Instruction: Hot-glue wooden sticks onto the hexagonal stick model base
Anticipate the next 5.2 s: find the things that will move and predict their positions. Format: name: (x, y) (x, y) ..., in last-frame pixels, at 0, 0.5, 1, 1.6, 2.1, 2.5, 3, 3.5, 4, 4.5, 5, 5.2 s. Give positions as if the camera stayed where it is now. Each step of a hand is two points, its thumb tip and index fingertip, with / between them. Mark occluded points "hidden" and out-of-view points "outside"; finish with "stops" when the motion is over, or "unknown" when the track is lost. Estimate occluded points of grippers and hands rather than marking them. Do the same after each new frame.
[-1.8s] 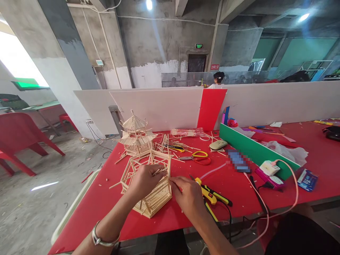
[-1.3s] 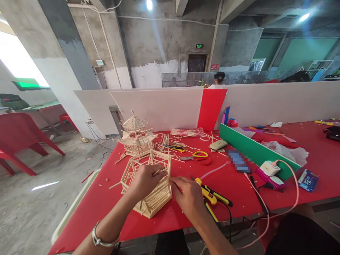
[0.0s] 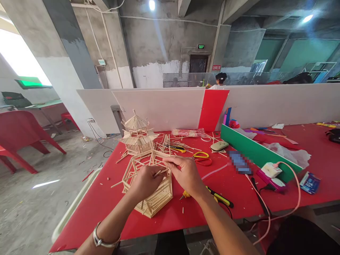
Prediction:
right hand: (167, 163)/(161, 161) (167, 163)/(161, 161) (166, 163)/(161, 161) (167, 164)/(162, 162) (168, 164)/(162, 162) (167, 164)/(162, 162) (168, 164)/(162, 161) (168, 165)/(162, 162) (168, 165)/(162, 162) (168, 165)/(161, 162) (176, 166)/(167, 156) (176, 167)/(167, 159)

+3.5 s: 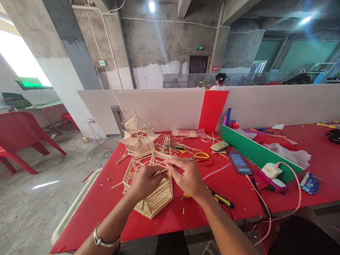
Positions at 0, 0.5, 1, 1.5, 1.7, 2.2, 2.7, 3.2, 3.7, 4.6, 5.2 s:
small bunch of short wooden sticks: (160, 172) (160, 172) (160, 172) (160, 171) (160, 171) (160, 171) (160, 170) (118, 166) (113, 195) outside (157, 248)
left hand: (164, 175)/(169, 177) (163, 175)/(168, 178) (164, 175)/(167, 179) (164, 175)/(168, 178) (164, 175)/(168, 178) (163, 174)/(166, 178) (163, 172)/(166, 178) (123, 173)/(128, 183) (116, 192)/(120, 203) outside/(110, 252) (165, 245)/(169, 254)
right hand: (169, 165)/(162, 163) (169, 166)/(162, 163) (169, 166)/(162, 163) (177, 167)/(167, 156) (177, 167)/(167, 160) (177, 172)/(168, 164) (180, 174)/(171, 166) (171, 216)/(163, 206) (162, 232)/(169, 202) (169, 214)/(170, 189) (172, 228)/(168, 219)

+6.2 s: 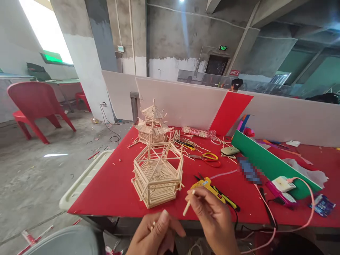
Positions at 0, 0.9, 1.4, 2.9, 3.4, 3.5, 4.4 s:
yellow hot glue gun: (205, 186) (205, 185) (214, 182) (189, 159) (188, 158) stops
small bunch of short wooden sticks: (153, 226) (164, 162) (160, 157) (163, 159) stops
short wooden stick: (189, 203) (174, 159) (175, 157) (172, 163) stops
left hand: (168, 212)/(184, 234) (180, 165)/(174, 167) (174, 159)/(172, 157) (174, 163)/(173, 164) (172, 162)/(171, 163) stops
right hand: (191, 201)/(187, 197) (220, 199)/(215, 189) (221, 193)/(219, 188) (194, 164)/(197, 157) (194, 162)/(194, 153) (193, 162)/(193, 153) (195, 157)/(191, 150)

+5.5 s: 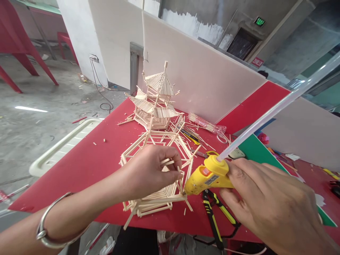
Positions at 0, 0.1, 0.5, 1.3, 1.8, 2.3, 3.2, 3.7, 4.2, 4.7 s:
yellow hot glue gun: (209, 176) (209, 176) (211, 175) (219, 178) (241, 177) (219, 188) hidden hidden hidden hidden
small bunch of short wooden sticks: (168, 163) (168, 163) (168, 163) (171, 167) (172, 173) (173, 175) (173, 178) (173, 181) stops
short wooden stick: (180, 180) (180, 180) (180, 180) (183, 181) (186, 180) (190, 180) (190, 182) (191, 185) (190, 186) (199, 197)
left hand: (177, 175)/(177, 174) (177, 175)/(177, 174) (177, 175)/(177, 175) (183, 177)/(182, 178) (185, 180)/(187, 182) (191, 183)/(189, 185) (193, 187)/(190, 190) (190, 189)/(190, 194) (188, 191)/(185, 195) (184, 190)/(186, 196)
right hand: (226, 177)/(222, 167) (226, 177)/(221, 166) (228, 177)/(222, 166) (234, 182)/(232, 169) (235, 190)/(252, 181) (221, 195)/(217, 192) (203, 188)/(192, 174) (203, 191)/(193, 185) (204, 190)/(193, 185) (206, 202)/(197, 181)

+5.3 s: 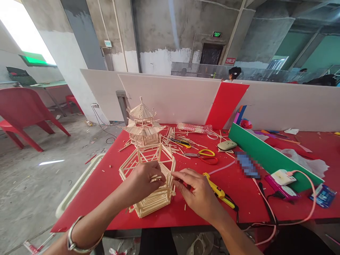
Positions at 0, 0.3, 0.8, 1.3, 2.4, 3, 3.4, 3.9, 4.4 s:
right hand: (175, 182)/(168, 174) (179, 184)/(171, 177) (185, 188)/(179, 183) (185, 193)/(180, 186) (165, 180)/(158, 177) (166, 177)/(157, 175) (166, 178)/(158, 175) (175, 178)/(168, 166) (170, 179)/(163, 173)

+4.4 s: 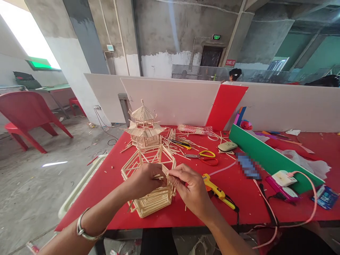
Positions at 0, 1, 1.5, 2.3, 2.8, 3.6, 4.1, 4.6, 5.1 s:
short wooden stick: (174, 186) (172, 187) (172, 187) (172, 187) (171, 187) (171, 186) (171, 182) (169, 180) (170, 178)
right hand: (170, 178)/(164, 173) (167, 179)/(160, 175) (167, 179)/(160, 175) (168, 179)/(161, 176) (168, 177)/(160, 174) (170, 177)/(165, 164) (172, 180)/(165, 177) stops

